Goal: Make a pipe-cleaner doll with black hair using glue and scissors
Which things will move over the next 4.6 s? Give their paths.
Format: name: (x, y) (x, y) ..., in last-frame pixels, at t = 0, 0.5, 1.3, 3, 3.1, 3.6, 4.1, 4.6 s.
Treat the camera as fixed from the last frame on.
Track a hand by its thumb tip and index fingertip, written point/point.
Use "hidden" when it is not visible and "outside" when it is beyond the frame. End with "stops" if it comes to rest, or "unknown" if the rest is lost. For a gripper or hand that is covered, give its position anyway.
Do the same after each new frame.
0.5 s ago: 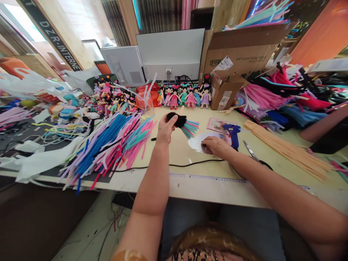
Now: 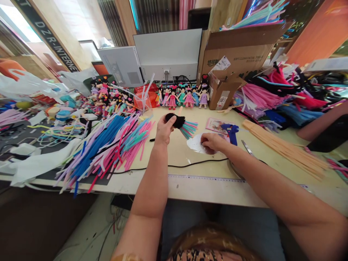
pipe-cleaner doll with black hair and teal-pink skirt: (181, 123) (182, 124) (182, 124) (190, 131) (191, 131) (195, 130) (202, 127) (205, 127)
left hand: (177, 116)/(173, 115) (178, 116)/(174, 115) (178, 116)/(174, 115) (185, 123)/(182, 122) (186, 123)/(183, 121) (190, 124)/(188, 119) (195, 124)/(196, 125) (197, 126)/(201, 123)
right hand: (204, 144)/(201, 144) (214, 150)/(212, 152) (206, 144)/(204, 146) (224, 73)/(228, 63) (225, 65)/(227, 58) (198, 141)/(198, 124) (202, 137)/(205, 126) (203, 135)/(204, 127)

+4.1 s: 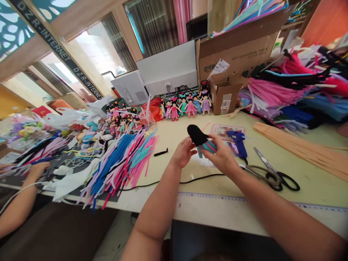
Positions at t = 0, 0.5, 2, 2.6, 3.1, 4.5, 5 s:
left hand: (190, 139)/(195, 138) (191, 141)/(197, 136) (204, 145)/(204, 141) (201, 140)/(201, 141) stops
right hand: (202, 150)/(205, 137) (202, 149)/(204, 139) (208, 144)/(206, 143) (207, 143)/(211, 148) (209, 142)/(208, 143) (213, 140)/(212, 144) (211, 141)/(211, 144)

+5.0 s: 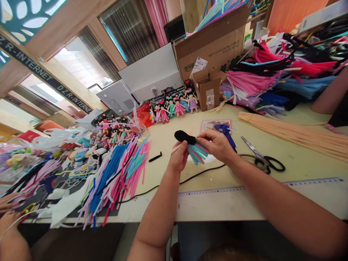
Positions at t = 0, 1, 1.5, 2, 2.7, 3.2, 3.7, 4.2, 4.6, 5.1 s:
pipe-cleaner doll with black hair and teal-pink skirt: (191, 143) (183, 146) (184, 143) (181, 141) (183, 144) (183, 145) (182, 144) (180, 140) (184, 144) (184, 145)
left hand: (187, 140)/(189, 140) (174, 142)/(177, 143) (176, 139)/(179, 140) (174, 138)/(178, 138) (173, 140)/(177, 139) (174, 141)/(177, 139) (174, 140)/(178, 140) (165, 135)/(179, 136) unknown

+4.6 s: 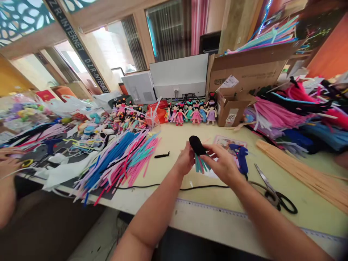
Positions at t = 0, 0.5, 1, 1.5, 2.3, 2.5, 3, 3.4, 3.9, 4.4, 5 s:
pipe-cleaner doll with black hair and teal-pink skirt: (200, 152) (198, 153) (200, 153) (198, 153) (199, 156) (198, 155) (204, 156) (204, 156) (204, 157) (205, 157) (195, 153)
right hand: (204, 155)/(201, 146) (206, 158)/(202, 151) (208, 155)/(205, 151) (206, 158)/(204, 155) (202, 160)/(201, 158) (201, 161)/(199, 158) (202, 156)/(207, 158) (205, 156)/(205, 157) (205, 153)/(206, 152) (204, 154)/(204, 153) (195, 167)/(199, 162)

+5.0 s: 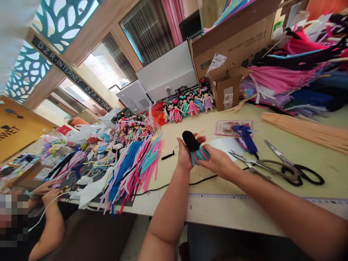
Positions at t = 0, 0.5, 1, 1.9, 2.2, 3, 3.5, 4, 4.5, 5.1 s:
pipe-cleaner doll with black hair and teal-pink skirt: (195, 146) (195, 144) (198, 145) (197, 144) (197, 142) (199, 143) (197, 144) (195, 145) (198, 145) (202, 143)
left hand: (177, 137)/(196, 134) (192, 137)/(199, 138) (187, 135)/(203, 137) (184, 135)/(199, 137) (182, 135)/(199, 135) (185, 136)/(203, 135) (188, 135)/(202, 137) (189, 136)/(205, 139) (184, 136)/(202, 138) (194, 136)/(206, 137)
right hand: (198, 160)/(202, 154) (205, 145)/(203, 145) (206, 145)/(200, 141) (211, 139)/(215, 143) (209, 142)/(210, 138) (205, 152)/(202, 138) (202, 154)/(198, 141) (201, 157)/(197, 144) (203, 149)/(200, 140) (204, 154)/(205, 141)

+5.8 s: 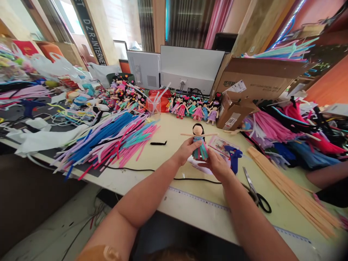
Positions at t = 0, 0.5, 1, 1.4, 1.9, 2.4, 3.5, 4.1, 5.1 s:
pipe-cleaner doll with black hair and teal-pink skirt: (199, 142) (202, 145) (206, 149) (209, 155) (202, 145) (200, 148) (195, 157) stops
scissors with grey-brown handles: (247, 190) (247, 190) (247, 190) (247, 190) (247, 190) (242, 189) (219, 163) stops
left hand: (203, 141)/(204, 141) (206, 145)/(205, 144) (211, 154)/(209, 149) (212, 162)/(213, 155) (207, 148)/(204, 142) (207, 152)/(203, 142) (208, 155)/(204, 151) stops
right hand: (207, 147)/(199, 149) (198, 155)/(196, 153) (222, 143)/(220, 139) (218, 145)/(216, 144) (243, 183)/(241, 177) (238, 187)/(236, 176) (212, 169)/(214, 153) (211, 168)/(213, 155) (212, 166)/(214, 154)

